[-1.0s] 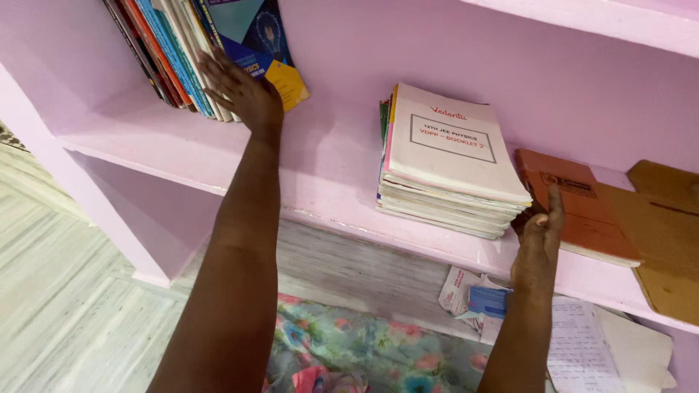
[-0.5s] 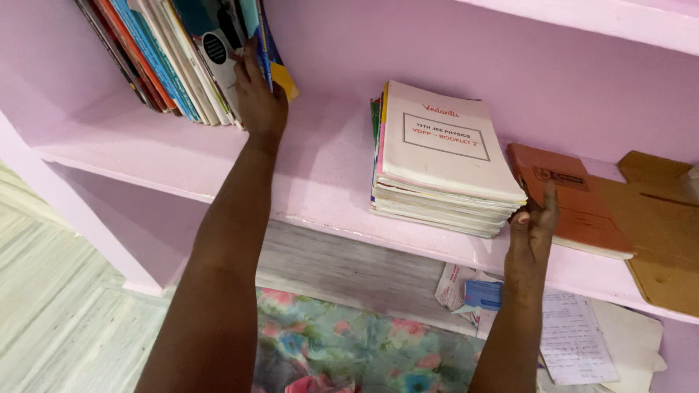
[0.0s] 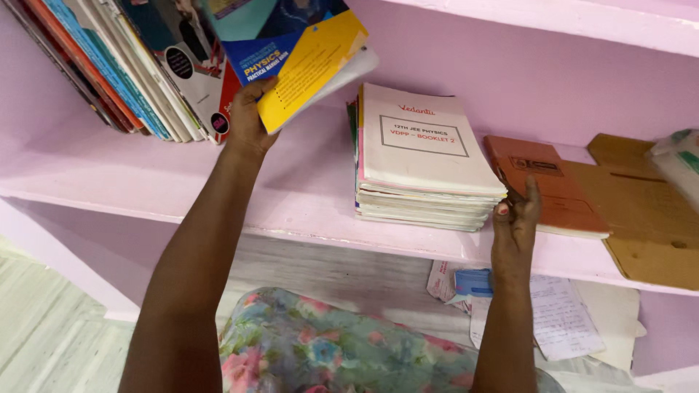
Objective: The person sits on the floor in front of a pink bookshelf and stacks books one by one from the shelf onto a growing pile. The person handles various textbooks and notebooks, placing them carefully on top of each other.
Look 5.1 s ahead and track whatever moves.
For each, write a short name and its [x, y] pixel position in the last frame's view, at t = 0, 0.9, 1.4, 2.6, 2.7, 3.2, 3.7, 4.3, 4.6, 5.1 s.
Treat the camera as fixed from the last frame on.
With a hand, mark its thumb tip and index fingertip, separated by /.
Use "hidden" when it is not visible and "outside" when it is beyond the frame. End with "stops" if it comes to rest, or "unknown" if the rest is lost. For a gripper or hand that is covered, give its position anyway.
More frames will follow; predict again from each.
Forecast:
blue and yellow physics manual: [286, 38] [429, 125] [437, 126] [436, 139] [436, 136] [430, 131] [426, 133] stops
red and white Software Project Management book: [191, 57] [191, 57] [191, 57] [191, 57] [191, 57] [191, 57] [191, 57] [191, 57] [191, 57] [190, 42]
left hand: [273, 84]/[280, 74] [382, 115]/[377, 95] [386, 115]/[388, 93] [361, 90]/[360, 77] [362, 92]/[360, 82] [379, 108]/[365, 88] [374, 118]/[364, 89] [372, 118]/[363, 88] [349, 88]/[321, 63] [207, 66]/[148, 53]
right hand: [502, 202]/[531, 176] [529, 186]/[521, 164] [467, 188]/[463, 165] [518, 190]/[516, 163] [528, 187]/[505, 169] [521, 183]/[493, 174] [519, 186]/[489, 173] [509, 186]/[491, 165] [500, 188]/[500, 172] [482, 192]/[489, 181]

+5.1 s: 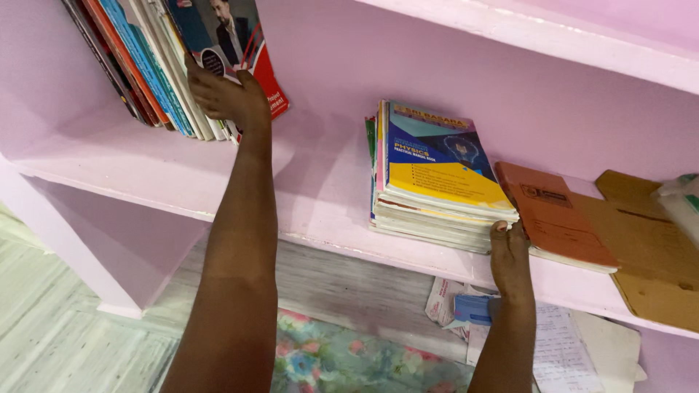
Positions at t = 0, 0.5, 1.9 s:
red and white Software Project Management book: [232, 49] [263, 49] [449, 145]
left hand: [240, 72]/[186, 56] [267, 75]/[244, 44] [402, 131]/[395, 101]
right hand: [501, 218]/[507, 207] [498, 218]/[497, 214] [506, 218]/[526, 186]

